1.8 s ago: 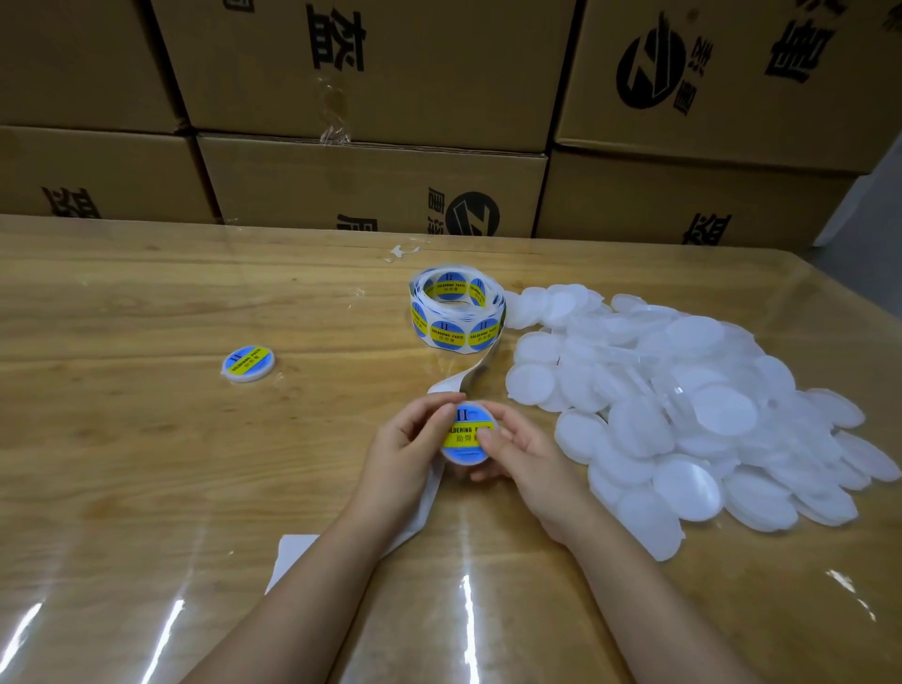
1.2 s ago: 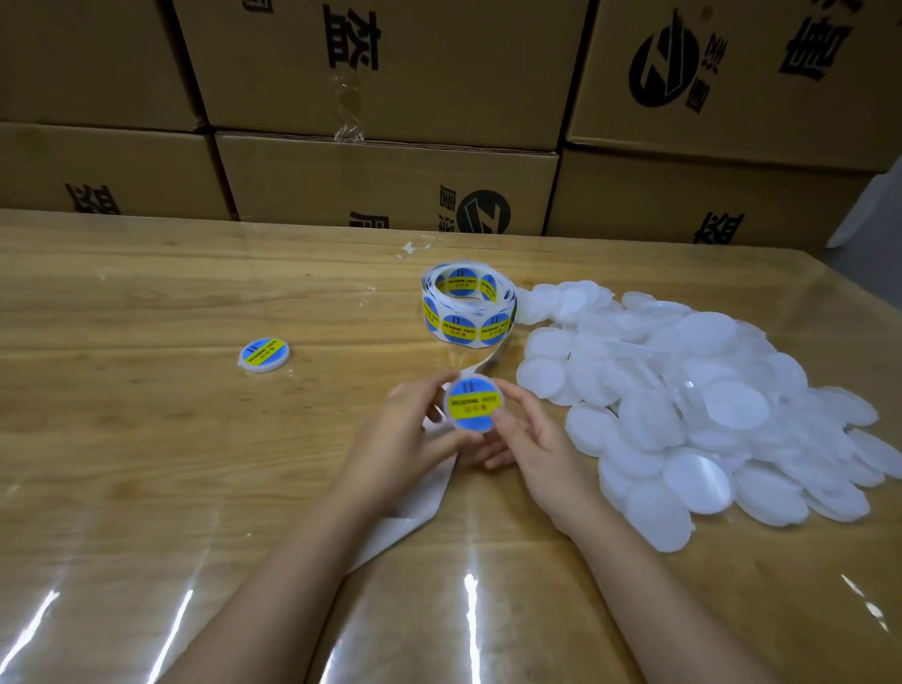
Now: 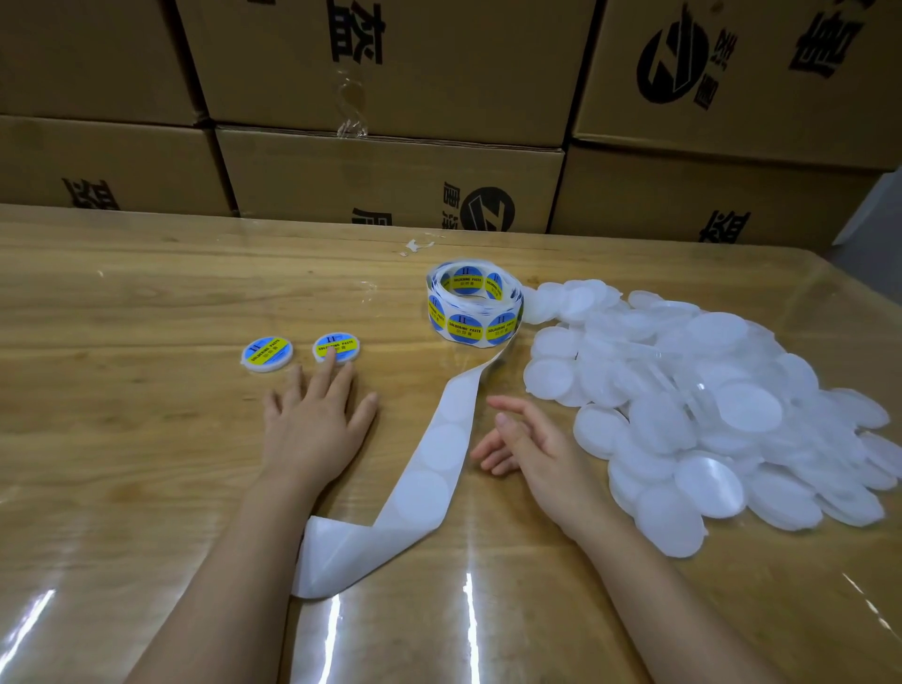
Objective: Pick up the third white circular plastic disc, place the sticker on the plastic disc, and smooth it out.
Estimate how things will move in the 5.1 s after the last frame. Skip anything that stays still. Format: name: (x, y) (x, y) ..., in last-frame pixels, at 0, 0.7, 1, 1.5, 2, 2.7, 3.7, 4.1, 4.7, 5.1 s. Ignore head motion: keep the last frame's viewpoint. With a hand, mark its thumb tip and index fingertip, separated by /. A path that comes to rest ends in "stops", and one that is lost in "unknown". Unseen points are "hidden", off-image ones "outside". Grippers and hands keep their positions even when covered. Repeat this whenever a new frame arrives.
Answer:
white plastic disc: (548, 378) (548, 378) (548, 378) (548, 378) (531, 384) (498, 419) (490, 404) (485, 403) (447, 385) (461, 410)
round blue and yellow sticker: hidden hidden hidden hidden hidden hidden (444, 486) (449, 489) (453, 485) (479, 448)
left hand: (371, 392)/(350, 360) (379, 383)/(351, 365) (366, 369)/(354, 372) (482, 408)/(498, 446) (469, 402)/(481, 432) (494, 433)/(467, 400) (474, 415)/(484, 409) (479, 408)/(494, 415) (438, 387)/(446, 377) (467, 433)/(465, 449)
right hand: (496, 415)/(482, 402) (496, 414)/(482, 407) (541, 406)/(522, 401) (529, 427)/(517, 417) (531, 422)/(521, 386) (500, 438)/(498, 422) (507, 413)/(512, 390) (501, 414)/(503, 394) (506, 427)/(494, 419) (554, 416)/(538, 414)

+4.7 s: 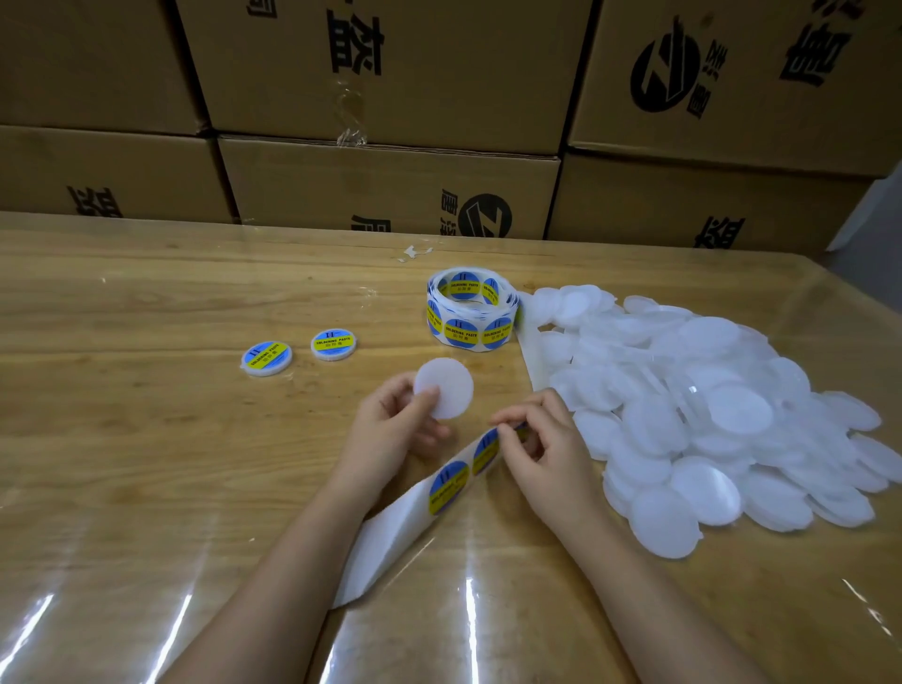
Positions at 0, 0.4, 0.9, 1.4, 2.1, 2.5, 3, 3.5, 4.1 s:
white plastic disc: (443, 388) (455, 412) (453, 415) (454, 419) (454, 420) (432, 404) (395, 365) (486, 396) (497, 409)
round blue and yellow sticker: (448, 487) (473, 450) (479, 447) (476, 452) (470, 455) (473, 435) (490, 402) (541, 382) (505, 405)
left hand: (434, 390)/(442, 381) (462, 436)/(460, 451) (446, 441)/(450, 451) (457, 440)/(455, 454) (460, 441)/(455, 453) (442, 425)/(439, 435) (411, 399)/(402, 380) (482, 415)/(457, 361) (490, 428)/(497, 400)
right hand: (501, 429)/(489, 422) (547, 419)/(532, 417) (493, 439)/(476, 413) (498, 439)/(475, 424) (489, 443)/(480, 440) (496, 435)/(484, 434) (512, 410)/(511, 408) (556, 391)/(558, 384) (525, 401)/(524, 397)

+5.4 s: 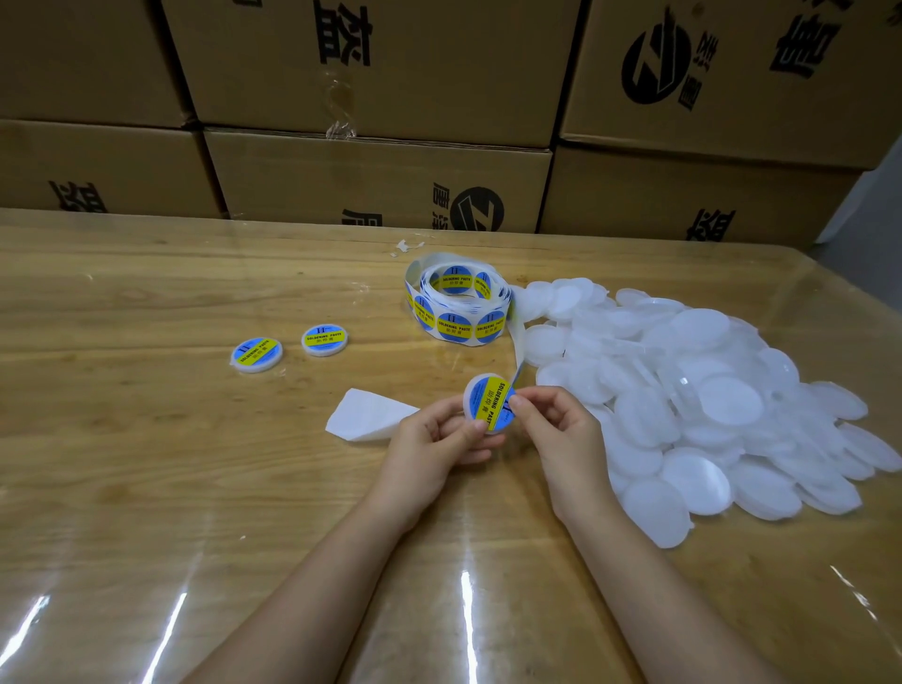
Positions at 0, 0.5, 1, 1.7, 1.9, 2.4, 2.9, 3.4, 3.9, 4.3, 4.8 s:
white plastic disc: (489, 403) (491, 405) (496, 408) (485, 394) (487, 397) (502, 428) (503, 440) (482, 419) (476, 441) (486, 424) (482, 418)
left hand: (485, 422)/(495, 400) (486, 427)/(497, 400) (491, 430)/(505, 406) (473, 408)/(487, 411) (466, 401)/(485, 410) (477, 412)/(496, 433) (478, 414)/(495, 442) (454, 390)/(481, 415) (460, 394)/(479, 433) (475, 405)/(486, 410) (467, 412)/(470, 392)
right hand: (511, 398)/(513, 397) (511, 399)/(515, 400) (509, 403)/(515, 403) (490, 415)/(504, 385) (502, 409)/(510, 390) (516, 404)/(514, 395) (491, 416)/(497, 395) (474, 434)/(483, 391) (491, 423)/(495, 383) (481, 413)/(484, 406) (468, 433)/(476, 380)

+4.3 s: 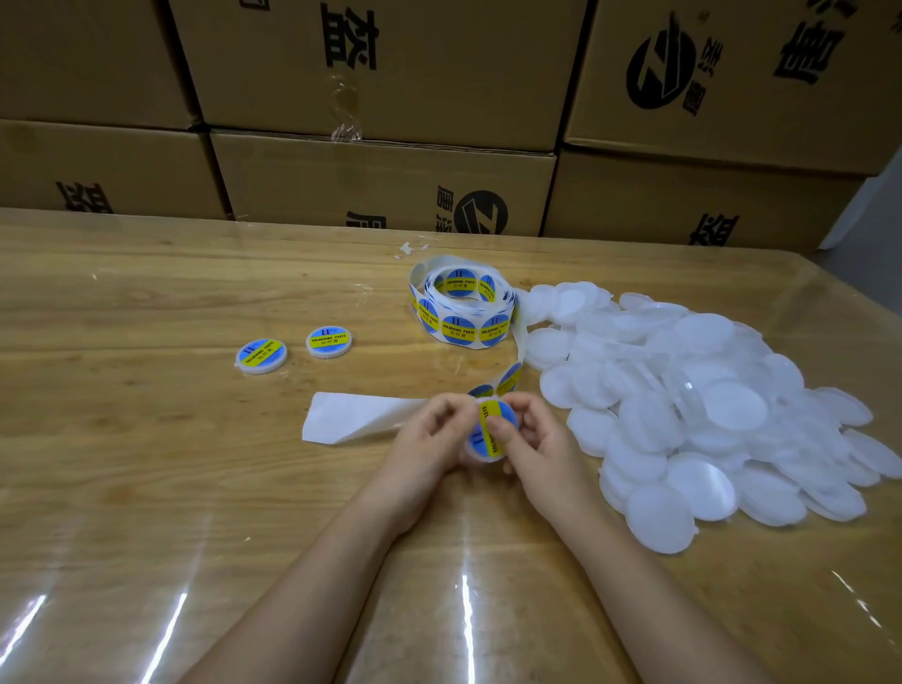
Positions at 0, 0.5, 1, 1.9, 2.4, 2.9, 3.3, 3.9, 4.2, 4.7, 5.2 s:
white plastic disc: (490, 427) (487, 421) (486, 421) (483, 413) (488, 422) (485, 431) (467, 438) (470, 435) (476, 429) (471, 430) (478, 437)
left hand: (480, 408)/(490, 413) (472, 415)/(475, 395) (467, 407)/(477, 391) (468, 409)/(467, 392) (476, 409)/(479, 394) (476, 412)/(484, 405) (455, 401)/(457, 419) (491, 420)/(473, 411) (490, 423)/(483, 401) (456, 396)/(468, 428) (461, 399)/(472, 440)
right hand: (485, 417)/(489, 410) (472, 436)/(481, 383) (495, 417)/(483, 391) (497, 417)/(494, 391) (499, 410)/(503, 407) (497, 409)/(501, 421) (463, 458)/(462, 415) (483, 425)/(469, 411) (493, 416)/(474, 404) (469, 446)/(467, 402) (488, 420)/(479, 414)

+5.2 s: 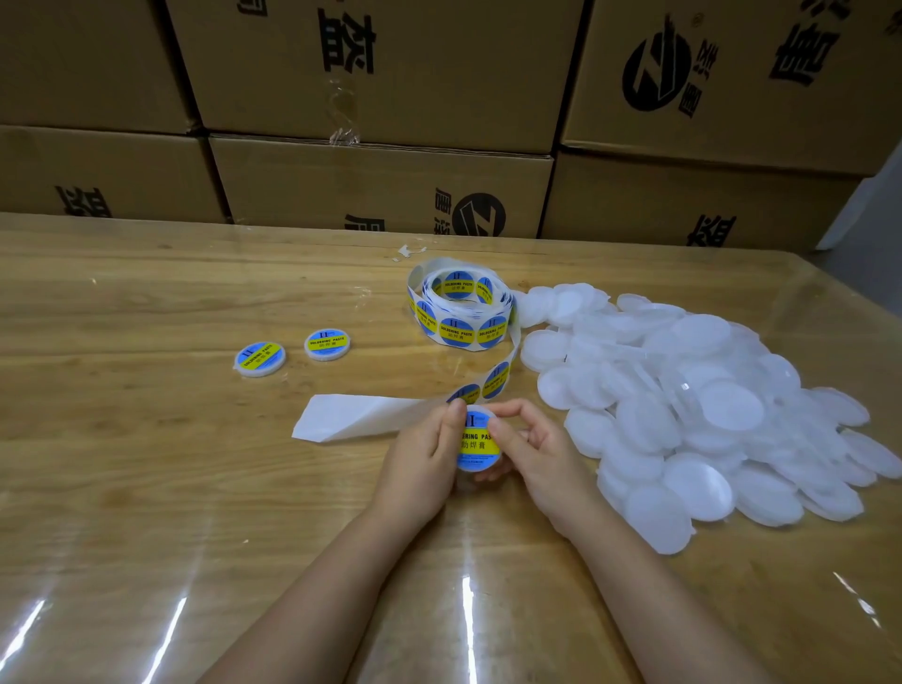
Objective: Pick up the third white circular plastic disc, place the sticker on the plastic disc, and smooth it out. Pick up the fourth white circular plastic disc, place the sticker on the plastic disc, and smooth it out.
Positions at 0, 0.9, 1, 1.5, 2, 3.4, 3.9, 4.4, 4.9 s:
white plastic disc: (475, 439) (319, 349) (299, 365) (315, 384) (313, 366) (310, 355) stops
left hand: (458, 401)/(469, 442) (343, 364)/(298, 337) (321, 375)/(273, 358) (316, 388)/(302, 393) (305, 375)/(309, 377) (448, 433)/(462, 416) (480, 470)/(495, 468) (475, 469)/(493, 473) (473, 467)/(492, 470)
right hand: (485, 422)/(476, 416) (501, 403)/(480, 408) (500, 403)/(479, 411) (498, 405)/(477, 414) (498, 408)/(477, 415) (541, 426)/(540, 419) (575, 432)/(577, 421) (582, 431)/(574, 415) (592, 429)/(589, 389)

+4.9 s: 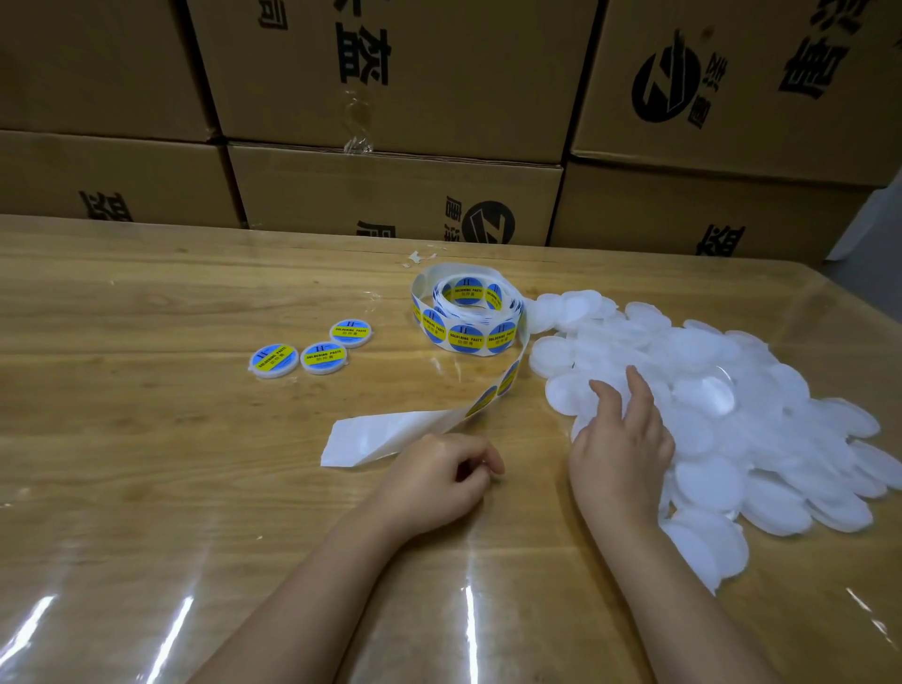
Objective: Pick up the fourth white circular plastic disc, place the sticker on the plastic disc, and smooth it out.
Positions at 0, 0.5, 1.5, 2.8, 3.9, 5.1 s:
white plastic disc: hidden (537, 390) (444, 384) (450, 423) (429, 388) (455, 413)
left hand: (481, 470)/(500, 473) (487, 448)/(498, 430) (429, 408)/(444, 375) (469, 435)/(465, 438) (437, 412)/(438, 394) (462, 417)/(454, 427)
right hand: (599, 435)/(597, 396) (562, 422)/(542, 401) (498, 446)/(471, 434) (526, 433)/(512, 429) (524, 432)/(507, 420) (510, 453)/(512, 463)

